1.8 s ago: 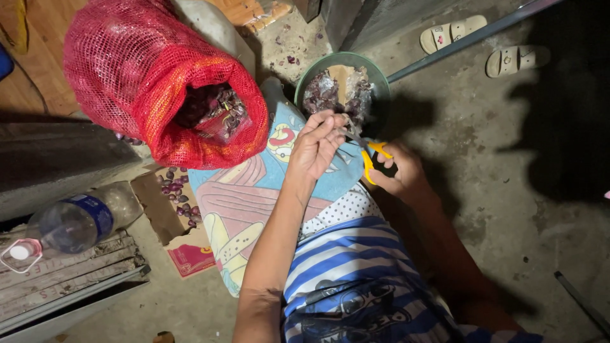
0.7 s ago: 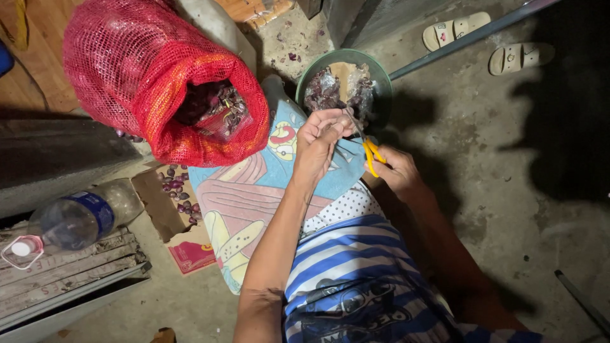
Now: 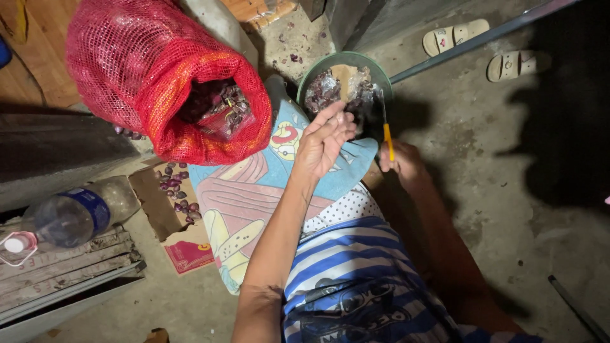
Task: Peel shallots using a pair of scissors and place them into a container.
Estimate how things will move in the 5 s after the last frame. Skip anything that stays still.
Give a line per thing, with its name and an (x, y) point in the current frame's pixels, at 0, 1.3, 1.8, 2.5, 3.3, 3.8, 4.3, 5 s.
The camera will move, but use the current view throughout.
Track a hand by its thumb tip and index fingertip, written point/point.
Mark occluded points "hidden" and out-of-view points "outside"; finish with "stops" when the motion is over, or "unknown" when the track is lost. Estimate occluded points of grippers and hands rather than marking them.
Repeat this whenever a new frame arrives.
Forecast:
yellow-handled scissors: (386, 128) (363, 141) (383, 126) (376, 118) (360, 128) (354, 125) (347, 146) (356, 145)
small purple shallot: (341, 119) (337, 117) (340, 119) (179, 212) hidden hidden hidden hidden
small purple shallot: hidden hidden hidden hidden hidden (223, 111) (306, 115) (327, 120)
left hand: (335, 119)/(342, 105) (340, 125)/(329, 103) (340, 119)/(337, 99) (179, 210)/(174, 203) (231, 106)/(219, 89) (230, 111)/(217, 94) (291, 113)/(297, 104) (315, 119)/(316, 113)
right hand: (392, 145)/(386, 157) (370, 160)/(363, 159) (386, 160)/(385, 158) (381, 131)/(389, 141) (366, 142)/(372, 138) (361, 144)/(367, 143) (355, 173)/(369, 154) (362, 177)/(372, 167)

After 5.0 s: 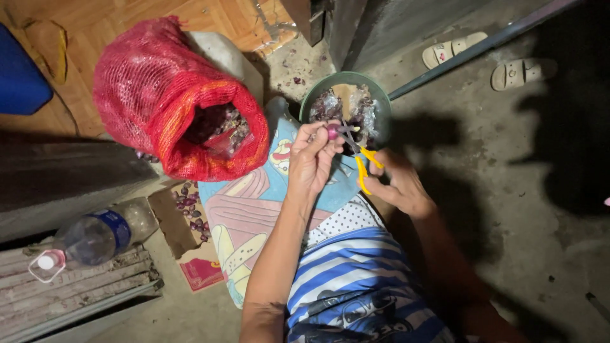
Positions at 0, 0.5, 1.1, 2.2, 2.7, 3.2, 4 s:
yellow-handled scissors: (360, 153) (368, 153) (378, 156) (375, 159) (371, 165) (372, 162) (371, 159)
small purple shallot: (333, 131) (346, 133) (355, 136) stops
left hand: (321, 131)/(322, 125) (336, 132)/(338, 126) (341, 132)/(347, 127) (353, 147)/(348, 133) (352, 149)/(348, 135) (353, 148)/(340, 128) (355, 148)/(340, 127)
right hand: (367, 183)/(376, 173) (372, 178)/(370, 173) (384, 172)/(381, 183) (379, 180)/(390, 178) (377, 183)/(376, 193) (377, 182)/(382, 180) (372, 181)/(382, 182)

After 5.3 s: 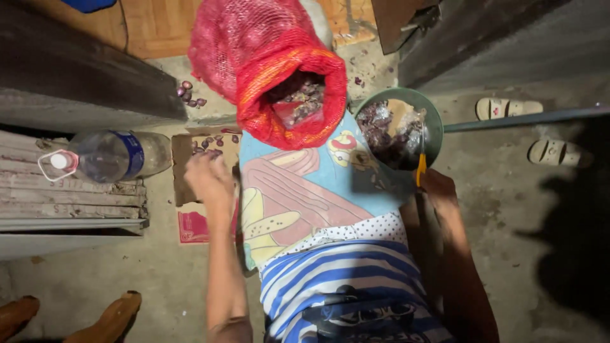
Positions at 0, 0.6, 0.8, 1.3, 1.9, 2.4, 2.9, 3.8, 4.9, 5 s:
yellow-handled scissors: (422, 157) (415, 162) (413, 162) (406, 161) (409, 160) (421, 156) (426, 159) (379, 155) (402, 170) (404, 171)
clump of dry shallot skins: hidden hidden hidden hidden (305, 105) (380, 126) hidden hidden hidden hidden
small purple shallot: hidden hidden hidden hidden hidden hidden hidden (358, 121) (395, 140) (396, 141)
left hand: (220, 160)/(211, 154) (301, 109)/(299, 102) (300, 100)/(301, 93) (317, 108)/(321, 92) (307, 103)/(305, 93) (382, 147)/(387, 138) (302, 100)/(304, 88) (350, 129)/(354, 110) (386, 140)/(398, 126) (387, 139)/(399, 127)
right hand: (420, 173)/(418, 182) (416, 177)/(417, 185) (414, 178)/(414, 182) (407, 177)/(408, 181) (409, 176)/(411, 181) (419, 173)/(421, 178) (421, 176)/(424, 179) (380, 181)/(391, 174) (406, 193)/(399, 198) (405, 192)/(398, 196)

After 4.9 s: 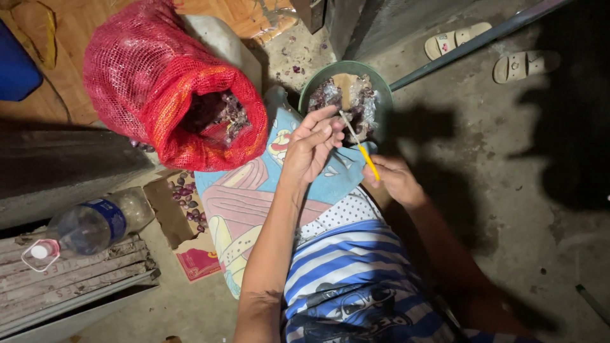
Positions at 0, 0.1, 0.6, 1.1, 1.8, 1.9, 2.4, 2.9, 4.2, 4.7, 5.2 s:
yellow-handled scissors: (360, 148) (363, 147) (372, 136) (397, 127) (395, 121) (392, 120) (362, 139) (359, 137) (379, 125) (365, 105) (360, 115)
small purple shallot: (336, 124) (339, 124) (342, 113) (317, 107) (287, 109) (285, 109) (309, 118) (335, 124) hidden hidden hidden
left hand: (328, 127)/(334, 110) (329, 125)/(337, 109) (342, 116)/(341, 103) (316, 97)/(323, 88) (286, 104)/(290, 101) (280, 103)/(288, 98) (309, 118)/(314, 105) (337, 130)/(334, 117) (241, 191)/(241, 176) (180, 199)/(173, 193) (243, 97)/(242, 90)
right hand: (371, 168)/(367, 175) (371, 168)/(366, 173) (378, 162)/(386, 158) (399, 147)/(403, 145) (405, 143)/(417, 146) (398, 145)/(411, 141) (371, 162)/(385, 154) (365, 160)/(374, 156) (386, 137)/(393, 141) (370, 118)/(380, 127) (366, 129)/(374, 130)

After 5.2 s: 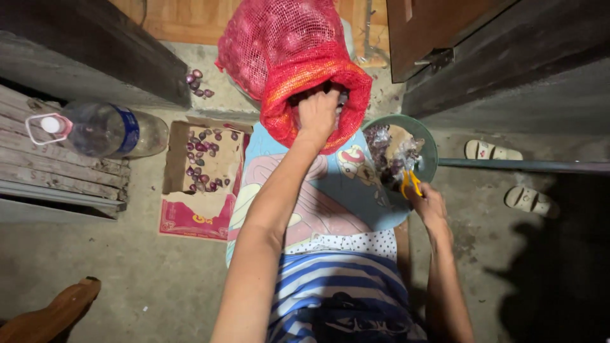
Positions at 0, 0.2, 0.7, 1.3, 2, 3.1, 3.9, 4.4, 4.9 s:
yellow-handled scissors: (408, 174) (406, 176) (404, 170) (459, 190) (415, 178) (443, 194) (443, 188) (423, 185) (405, 182)
clump of dry shallot skins: hidden hidden (341, 107) (343, 107) (339, 110) (401, 154) hidden hidden hidden
small purple shallot: hidden hidden hidden hidden hidden hidden (325, 106) (348, 120) (391, 148)
left hand: (330, 103)/(332, 97) (330, 105)/(329, 100) (341, 116)/(342, 108) (342, 112)/(344, 101) (343, 122)/(335, 102) (393, 153)/(391, 140) (325, 113)/(322, 97) (347, 130)/(351, 117) (383, 152)/(385, 140)
right hand: (408, 188)/(412, 193) (408, 190)/(413, 195) (404, 186)/(412, 192) (452, 203)/(448, 205) (414, 197)/(413, 192) (435, 211)/(443, 204) (435, 208)/(443, 207) (419, 204)/(431, 205) (403, 207)/(416, 205)

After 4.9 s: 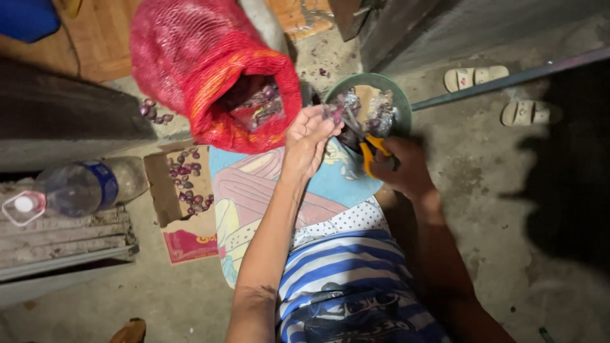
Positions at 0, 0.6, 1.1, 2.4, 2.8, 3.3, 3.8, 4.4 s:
yellow-handled scissors: (365, 141) (381, 159) (384, 168) (385, 165) (392, 163) (403, 145) (386, 159) (383, 161)
small purple shallot: (335, 114) (367, 131) (362, 131) (366, 133) (368, 133) (360, 130) stops
left hand: (328, 122)/(326, 109) (364, 139)/(364, 114) (355, 133)/(364, 122) (361, 140)/(363, 125) (359, 135)/(364, 125) (364, 141)/(362, 120) (362, 144)/(358, 127) (358, 143)/(352, 128)
right hand: (371, 167)/(383, 160) (380, 180)/(378, 178) (389, 187)/(391, 180) (392, 180)/(392, 196) (406, 174)/(405, 195) (394, 166)/(410, 173) (388, 184)/(403, 163) (387, 184)/(396, 180)

